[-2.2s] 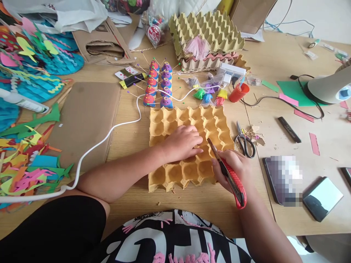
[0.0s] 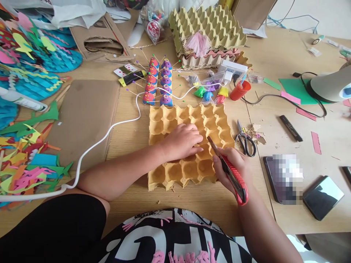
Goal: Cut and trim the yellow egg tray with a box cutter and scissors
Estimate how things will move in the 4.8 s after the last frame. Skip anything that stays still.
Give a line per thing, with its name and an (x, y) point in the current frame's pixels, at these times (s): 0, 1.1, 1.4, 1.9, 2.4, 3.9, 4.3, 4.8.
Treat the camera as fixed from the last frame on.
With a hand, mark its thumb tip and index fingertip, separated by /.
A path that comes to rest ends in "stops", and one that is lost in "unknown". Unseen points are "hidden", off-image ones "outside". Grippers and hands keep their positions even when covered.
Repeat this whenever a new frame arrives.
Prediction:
red and black box cutter: (232, 176) (242, 186) (241, 186) (243, 185) (245, 189) (250, 193) (243, 185) (241, 186)
right hand: (216, 157)/(217, 157) (220, 162)/(221, 162) (220, 161)/(222, 162) (221, 160)/(223, 161) (222, 163)/(224, 164) (224, 165)/(223, 167) (221, 161)/(221, 161) (221, 162)/(221, 163)

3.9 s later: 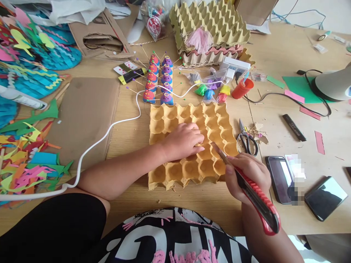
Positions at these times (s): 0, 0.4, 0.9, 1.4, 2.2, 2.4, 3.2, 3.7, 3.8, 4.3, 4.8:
red and black box cutter: (253, 194) (245, 185) (243, 186) (242, 187) (243, 186) (243, 186) (241, 186) (245, 191) (245, 192) (244, 186) (244, 186)

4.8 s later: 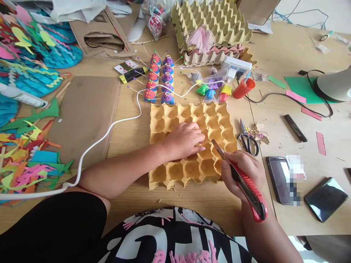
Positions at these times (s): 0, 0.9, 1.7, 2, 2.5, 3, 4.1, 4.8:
red and black box cutter: (245, 186) (259, 195) (260, 191) (254, 187) (261, 191) (250, 187) (256, 188) (255, 187)
right hand: (223, 161)/(225, 162) (228, 165)/(229, 167) (228, 163)/(230, 168) (227, 161)/(230, 162) (229, 162)/(231, 165) (226, 161)/(228, 163) stops

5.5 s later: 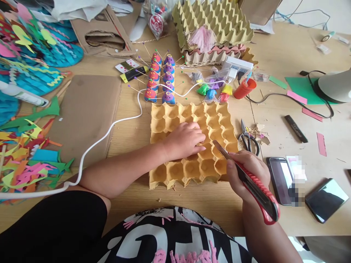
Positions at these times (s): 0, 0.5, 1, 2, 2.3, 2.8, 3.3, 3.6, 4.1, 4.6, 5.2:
red and black box cutter: (253, 187) (248, 189) (251, 192) (250, 188) (257, 192) (248, 187) (252, 188) (252, 185) (248, 184) (246, 182) (245, 185)
right hand: (227, 159)/(229, 162) (225, 162)/(228, 166) (226, 165)/(229, 169) (226, 163)/(227, 165) (228, 163)/(230, 166) (225, 161)/(226, 164) (226, 161)/(228, 164) (226, 160)/(228, 162) (225, 160)/(226, 162) (223, 159)/(224, 161) (223, 162)/(225, 164)

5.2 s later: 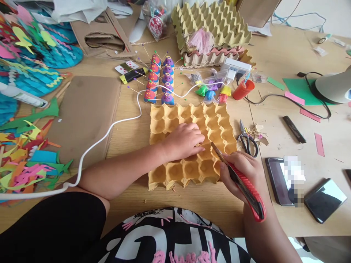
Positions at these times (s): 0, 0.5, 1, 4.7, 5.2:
red and black box cutter: (243, 186) (240, 184) (242, 184) (212, 168) (212, 168)
left hand: (203, 149)/(196, 145) (203, 149)/(196, 145) (203, 149)/(196, 145) (203, 145)/(212, 139) (204, 145)/(213, 139)

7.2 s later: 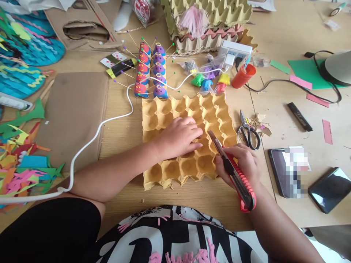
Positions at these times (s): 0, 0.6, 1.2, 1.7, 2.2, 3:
red and black box cutter: (236, 178) (229, 177) (228, 174) (240, 174) (229, 173) (226, 169)
right hand: (218, 156)/(222, 153) (215, 158)/(214, 156) (216, 157)/(213, 157) (216, 158)/(218, 150) (214, 158)/(214, 153) (212, 157)/(213, 153)

